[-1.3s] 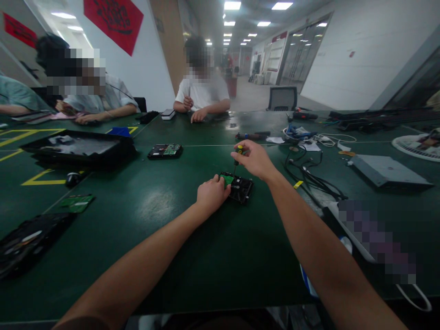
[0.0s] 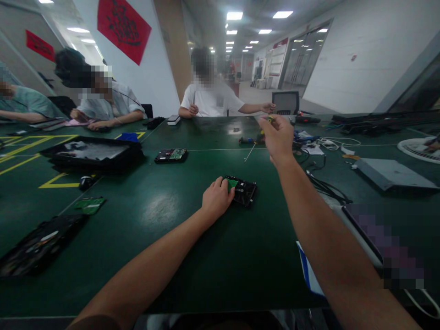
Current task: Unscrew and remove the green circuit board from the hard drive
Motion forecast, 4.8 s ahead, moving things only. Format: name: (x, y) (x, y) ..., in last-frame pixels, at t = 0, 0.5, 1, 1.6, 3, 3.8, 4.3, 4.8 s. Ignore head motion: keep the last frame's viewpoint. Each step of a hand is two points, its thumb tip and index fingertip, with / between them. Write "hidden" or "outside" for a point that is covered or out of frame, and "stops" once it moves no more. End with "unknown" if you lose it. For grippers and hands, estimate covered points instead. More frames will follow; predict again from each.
black hard drive with green circuit board: (239, 190) (234, 189) (231, 186) (221, 189) (239, 189) stops
yellow and black screwdriver: (258, 139) (269, 171) (278, 199) hidden hidden hidden hidden hidden
left hand: (234, 188)/(228, 182) (257, 207)/(254, 194) (237, 208)/(244, 204) (217, 201)/(217, 194) (238, 200)/(236, 183) (239, 202)/(238, 180) (238, 201)/(241, 181) (239, 201)/(241, 181)
right hand: (261, 119)/(260, 119) (257, 152)/(258, 157) (257, 177)/(257, 179) (254, 183)/(256, 183) (257, 180)/(256, 181) (248, 184)/(247, 185) stops

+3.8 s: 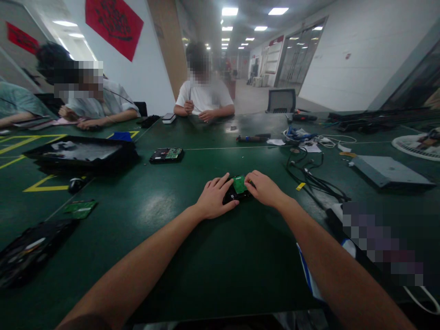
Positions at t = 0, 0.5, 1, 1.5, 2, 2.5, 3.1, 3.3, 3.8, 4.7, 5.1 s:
yellow and black screwdriver: hidden hidden hidden (259, 176) (268, 159) (259, 160) (260, 167) (261, 168) (263, 164) (255, 168) (254, 168)
right hand: (246, 183)/(246, 184) (246, 184)/(246, 186) (245, 185)/(245, 186) (254, 174)/(251, 172) (264, 156)/(263, 146) (252, 158)/(254, 150) (258, 172)/(261, 150) (257, 171)/(263, 151) (260, 168)/(272, 148) (251, 172)/(261, 151) (251, 172)/(260, 151)

